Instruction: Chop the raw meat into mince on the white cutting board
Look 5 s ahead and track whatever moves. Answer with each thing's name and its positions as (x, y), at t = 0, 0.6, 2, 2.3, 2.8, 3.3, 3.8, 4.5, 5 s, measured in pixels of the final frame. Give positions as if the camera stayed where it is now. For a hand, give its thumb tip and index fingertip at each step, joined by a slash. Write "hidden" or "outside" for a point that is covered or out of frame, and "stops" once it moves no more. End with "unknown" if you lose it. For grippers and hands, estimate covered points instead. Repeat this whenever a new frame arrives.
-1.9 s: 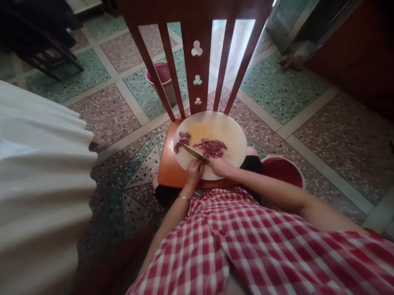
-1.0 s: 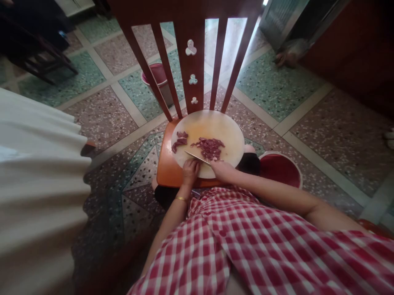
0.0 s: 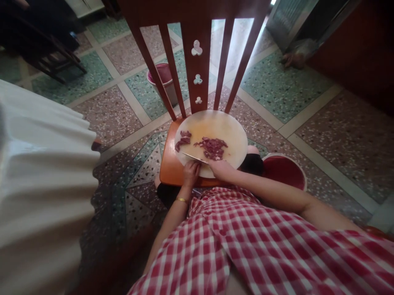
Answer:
kitchen cleaver: (196, 158) (201, 160) (188, 157) (202, 157) (197, 161) (189, 159) (203, 163) (215, 149) (222, 156)
left hand: (199, 166)/(200, 163) (199, 165)/(200, 163) (203, 167)/(204, 164) (203, 167)/(203, 164) (202, 167)/(203, 165) (201, 168)/(201, 165) (200, 167)/(201, 166) (200, 160)/(201, 159) (205, 157)/(204, 159)
right hand: (211, 166)/(208, 164) (220, 169)/(215, 164) (205, 163)/(201, 160) (223, 169)/(216, 161) (215, 168)/(211, 166) (209, 168)/(204, 163) (222, 173)/(218, 171) (227, 161)/(228, 161) (236, 169)/(236, 170)

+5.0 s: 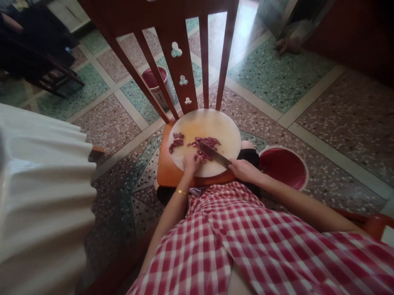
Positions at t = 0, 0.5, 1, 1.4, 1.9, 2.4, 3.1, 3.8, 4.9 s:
kitchen cleaver: (214, 154) (210, 151) (212, 157) (200, 158) (203, 146) (211, 146) (210, 150) (211, 154) (206, 155)
chunk of raw meat: (172, 147) (172, 147) (172, 147) (172, 147) (172, 147) (172, 147) (173, 145) (192, 161) (196, 156)
left hand: (199, 156)/(198, 158) (191, 159)/(190, 163) (194, 161)/(193, 159) (195, 162)/(195, 162) (187, 158)/(188, 156) (195, 157)/(196, 154) (173, 147)/(176, 144) (184, 154)/(182, 151) (198, 161)/(199, 156)
right hand: (229, 166)/(229, 167) (223, 162)/(224, 162) (225, 168)/(227, 168) (214, 169)/(213, 165) (215, 157)/(215, 156) (223, 157)/(222, 157) (225, 154)/(227, 155) (223, 164)/(225, 166) (219, 164)/(221, 166)

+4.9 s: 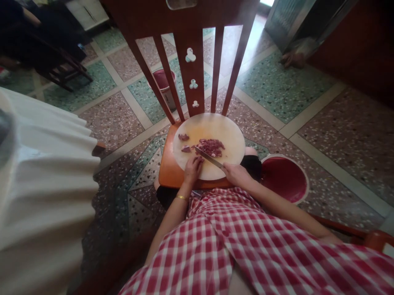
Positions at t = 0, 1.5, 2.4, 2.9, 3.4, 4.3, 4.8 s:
kitchen cleaver: (210, 158) (192, 158) (194, 160) (202, 158) (187, 155) (195, 158) (193, 157)
right hand: (222, 168)/(224, 170) (207, 167)/(204, 164) (209, 168)/(207, 166) (221, 168)/(218, 165) (206, 162)/(202, 156) (212, 167)/(208, 162) (209, 167)/(207, 166)

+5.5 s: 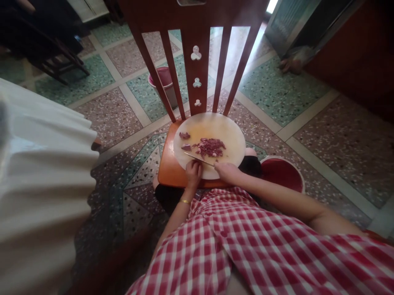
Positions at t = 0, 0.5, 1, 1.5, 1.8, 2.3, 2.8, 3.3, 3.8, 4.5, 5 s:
kitchen cleaver: (199, 159) (185, 154) (198, 158) (192, 158) (198, 158) (188, 156) (198, 157) (195, 157) (197, 155) (187, 156) (199, 154)
right hand: (216, 170)/(216, 169) (202, 163)/(200, 161) (216, 169)/(214, 169) (210, 166)/(206, 163) (218, 169)/(215, 168) (205, 164)/(203, 163) (213, 168)/(213, 167) (214, 167)/(211, 165) (213, 166)/(210, 164) (201, 163)/(199, 162) (216, 166)/(214, 165)

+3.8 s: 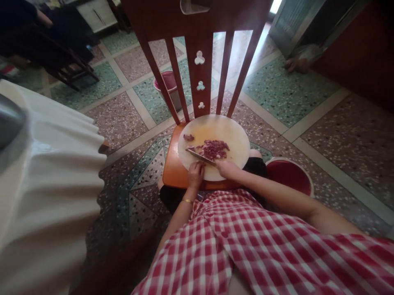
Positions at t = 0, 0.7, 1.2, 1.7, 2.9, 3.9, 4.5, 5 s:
kitchen cleaver: (201, 157) (191, 157) (203, 155) (190, 154) (193, 156) (207, 156) (216, 156) (209, 161)
left hand: (202, 167)/(204, 165) (203, 167)/(203, 166) (201, 167)/(201, 164) (204, 166)/(204, 166) (201, 166)/(202, 164) (204, 162)/(205, 160) (204, 161)/(205, 160) (188, 150)/(190, 148)
right hand: (217, 167)/(215, 165) (206, 165)/(204, 163) (220, 167)/(218, 166) (206, 163)/(204, 162) (210, 166)/(207, 164) (226, 169)/(222, 167) (229, 167)/(228, 166) (222, 171)/(222, 171)

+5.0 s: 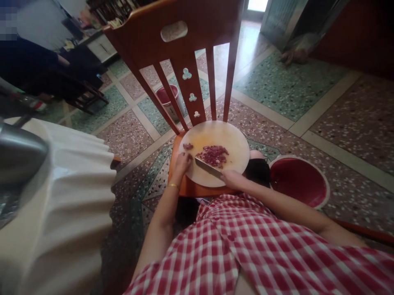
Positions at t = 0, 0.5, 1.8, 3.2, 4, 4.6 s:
kitchen cleaver: (209, 168) (205, 167) (188, 166) (202, 165) (205, 163) (198, 169)
small strip of raw meat: (190, 157) (202, 171) hidden (200, 172) stops
left hand: (189, 159)/(190, 156) (204, 174)/(204, 169) (203, 173)/(203, 169) (203, 175)/(204, 171) stops
right hand: (222, 177)/(223, 176) (223, 175)/(221, 173) (204, 171)/(203, 170) (220, 174)/(218, 171) (224, 173)/(221, 171) (215, 175)/(212, 172)

